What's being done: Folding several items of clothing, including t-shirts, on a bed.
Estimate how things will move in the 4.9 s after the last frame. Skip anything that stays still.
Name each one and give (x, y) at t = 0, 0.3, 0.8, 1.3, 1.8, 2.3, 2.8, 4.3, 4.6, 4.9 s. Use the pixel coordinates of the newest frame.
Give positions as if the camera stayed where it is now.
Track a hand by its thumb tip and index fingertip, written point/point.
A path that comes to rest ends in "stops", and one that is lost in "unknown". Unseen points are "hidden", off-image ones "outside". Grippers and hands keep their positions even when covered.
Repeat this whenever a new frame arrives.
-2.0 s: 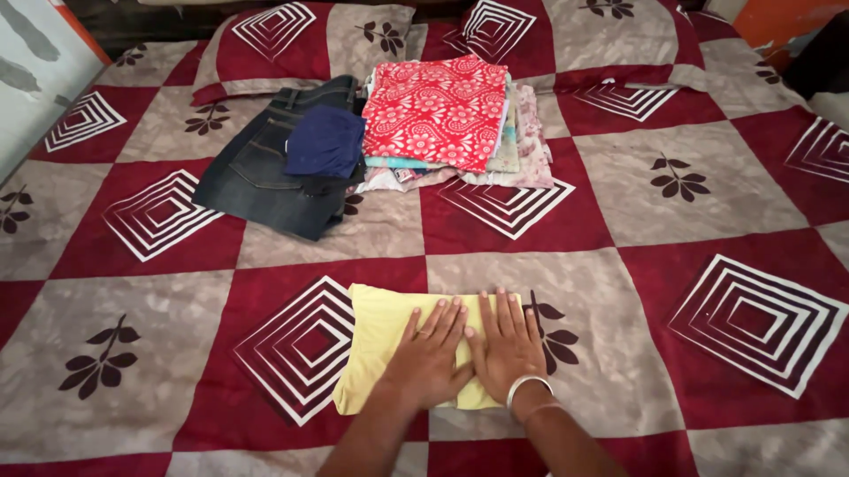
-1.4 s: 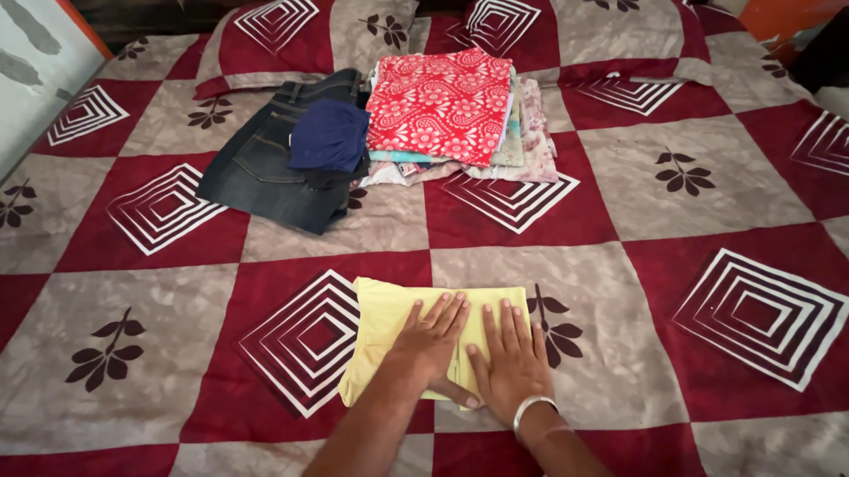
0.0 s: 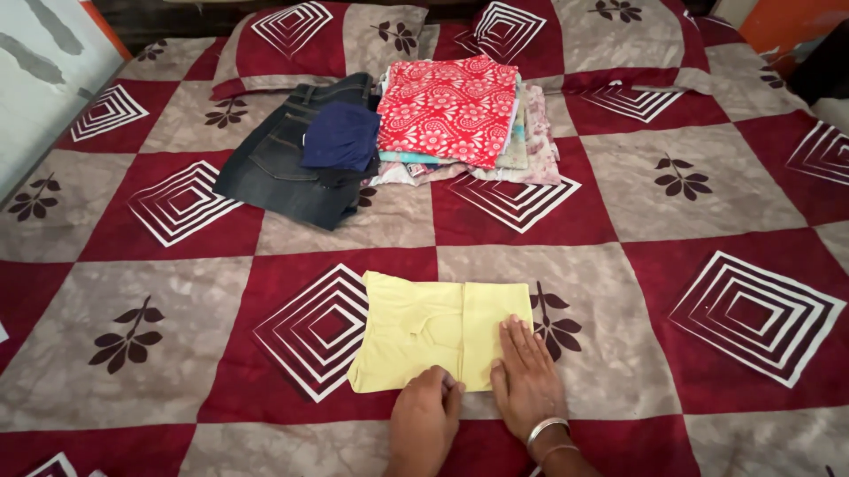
yellow t-shirt: (443, 334) (443, 334) (443, 334) (443, 334) (443, 334) (442, 335) (449, 329) (489, 329) (514, 298) (489, 330)
left hand: (462, 386)/(448, 390) (478, 398)/(481, 360) (476, 384)/(466, 345) (484, 407)/(463, 347) (416, 345)/(407, 332) (368, 304)/(349, 303) (387, 268)/(366, 271) (467, 287)/(451, 271) (462, 287)/(445, 288) (439, 363)/(428, 358)
right hand: (498, 363)/(508, 322) (495, 363)/(504, 324) (469, 311)/(480, 275) (473, 337)/(480, 296) (456, 366)/(479, 320) (361, 394)/(379, 332) (377, 370)/(378, 327) (512, 357)/(526, 360) (569, 282)/(566, 284) (523, 335)/(541, 338)

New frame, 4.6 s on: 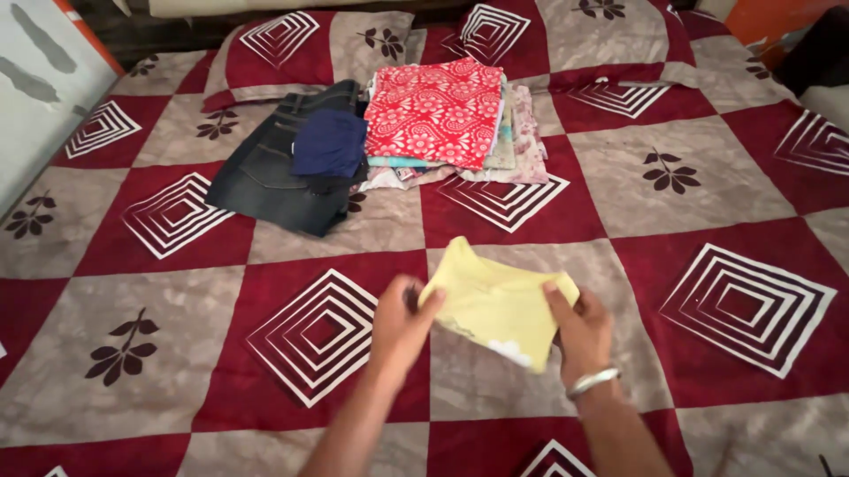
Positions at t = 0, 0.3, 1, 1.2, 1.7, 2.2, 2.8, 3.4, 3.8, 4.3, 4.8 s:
yellow t-shirt: (496, 305) (473, 336) (471, 351) (471, 351) (471, 351) (471, 351) (479, 356) (474, 351) stops
left hand: (444, 295)/(428, 296) (424, 371)/(414, 367) (454, 375)/(422, 345) (463, 359)/(423, 327) (452, 326)/(408, 299) (458, 380)/(425, 345) (426, 311)/(412, 316) (464, 361)/(427, 324) (455, 360)/(424, 322) stops
right hand: (551, 287)/(549, 288) (508, 341)/(527, 343) (494, 362)/(530, 320) (477, 361)/(512, 320) (479, 323)/(506, 285) (476, 396)/(497, 348) (461, 406)/(471, 352) (476, 390)/(483, 345) (474, 357)/(491, 316) (467, 384)/(457, 340) (464, 368)/(490, 323)

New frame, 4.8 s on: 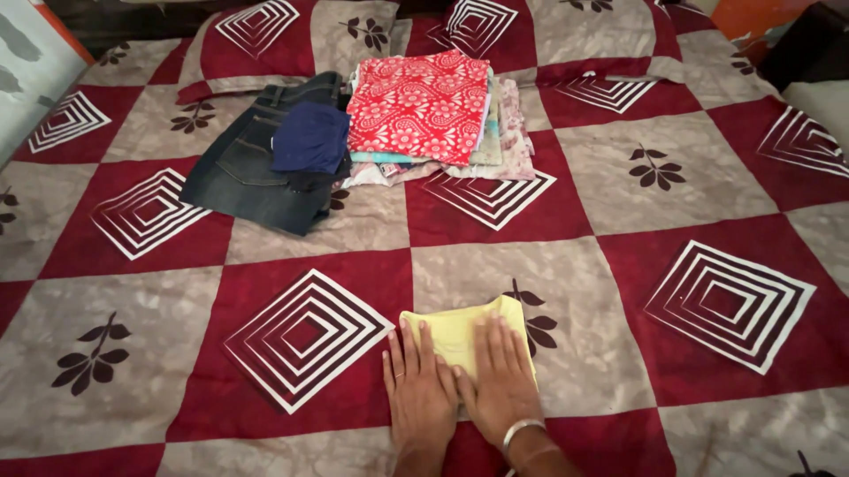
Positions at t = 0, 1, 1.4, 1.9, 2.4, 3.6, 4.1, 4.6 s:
yellow t-shirt: (467, 347) (467, 347) (467, 347) (467, 347) (467, 347) (479, 330) (471, 350) (468, 338)
left hand: (445, 361)/(419, 323) (429, 353)/(403, 319) (462, 350)/(422, 319) (453, 322)/(417, 292) (480, 408)/(435, 358) (434, 348)/(423, 336) (446, 361)/(422, 325) (464, 337)/(441, 299)
right hand: (458, 368)/(483, 321) (495, 357)/(525, 315) (474, 351)/(505, 310) (473, 314)/(503, 277) (497, 396)/(530, 349) (525, 332)/(528, 326) (499, 352)/(525, 312) (470, 336)/(483, 297)

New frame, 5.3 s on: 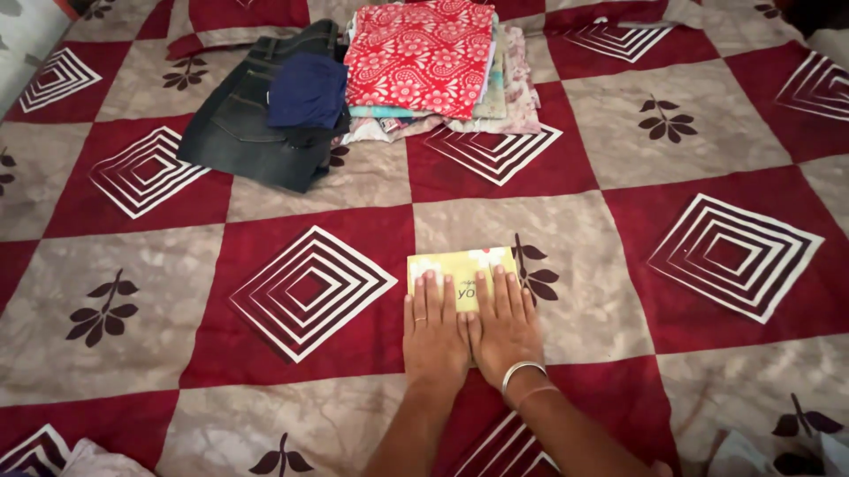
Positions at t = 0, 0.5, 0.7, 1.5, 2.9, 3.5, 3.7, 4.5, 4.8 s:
left hand: (464, 315)/(446, 277) (462, 280)/(443, 247) (464, 268)/(446, 236) (433, 325)/(411, 300) (413, 317)/(399, 308) (427, 318)/(421, 297) (422, 292)/(410, 279) (431, 310)/(415, 284) (407, 274)/(396, 264)
right hand: (470, 314)/(484, 272) (471, 280)/(483, 243) (473, 265)/(484, 229) (493, 320)/(524, 284) (501, 308)/(509, 279) (512, 309)/(505, 282) (510, 282)/(516, 269) (496, 286)/(511, 274) (497, 266)/(509, 263)

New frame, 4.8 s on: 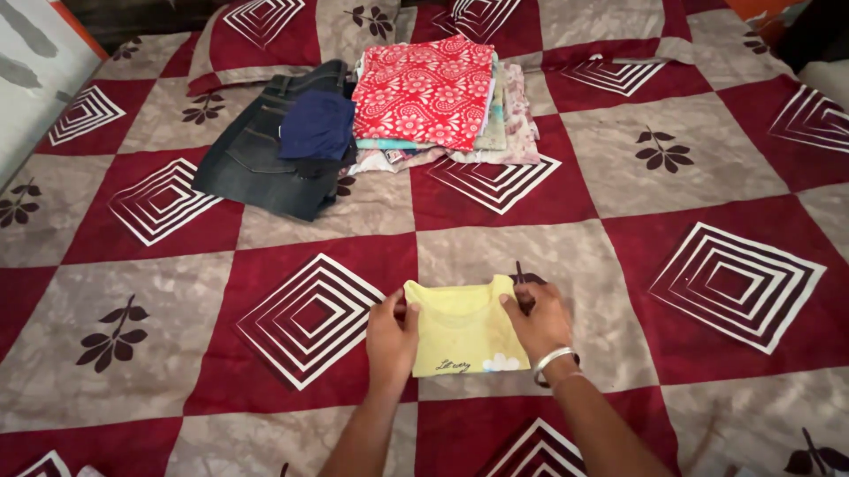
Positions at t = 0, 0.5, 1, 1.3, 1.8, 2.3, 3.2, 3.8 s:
left hand: (414, 305)/(402, 295) (418, 293)/(410, 297) (418, 330)/(406, 326) (415, 328)/(409, 326) (423, 311)/(414, 315) (431, 331)/(401, 299) (454, 319)/(412, 289) (461, 380)/(429, 322)
right hand: (504, 299)/(516, 295) (509, 289)/(511, 288) (503, 310)/(515, 319) (514, 314)/(515, 315) (508, 312)/(512, 306) (486, 318)/(515, 281) (465, 317)/(497, 280) (499, 367)/(520, 328)

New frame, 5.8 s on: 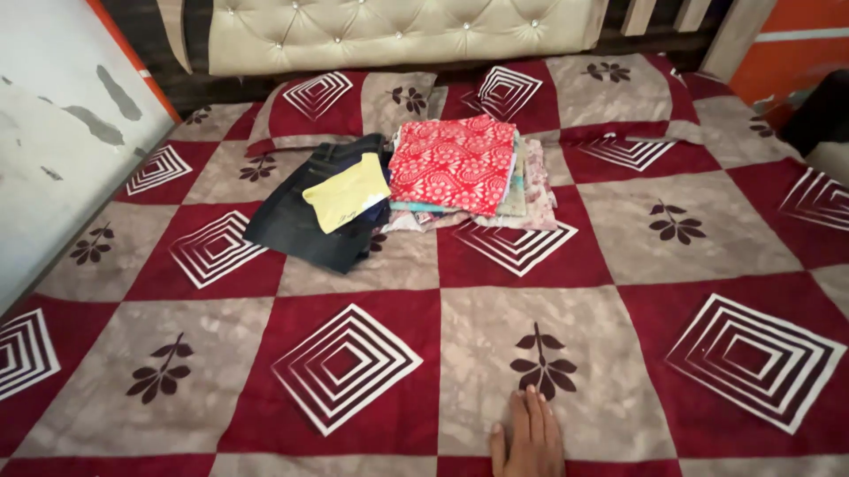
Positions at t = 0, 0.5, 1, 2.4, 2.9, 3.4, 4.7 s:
white printed t-shirt: hidden hidden (462, 345) (495, 400) (555, 334) (458, 362) (473, 256)
right hand: (498, 427)/(518, 395) (499, 425)/(520, 395) (502, 456)/(521, 396) (652, 336)/(651, 317) (538, 178)/(536, 160) (519, 471)/(513, 430) (653, 202)/(667, 188)

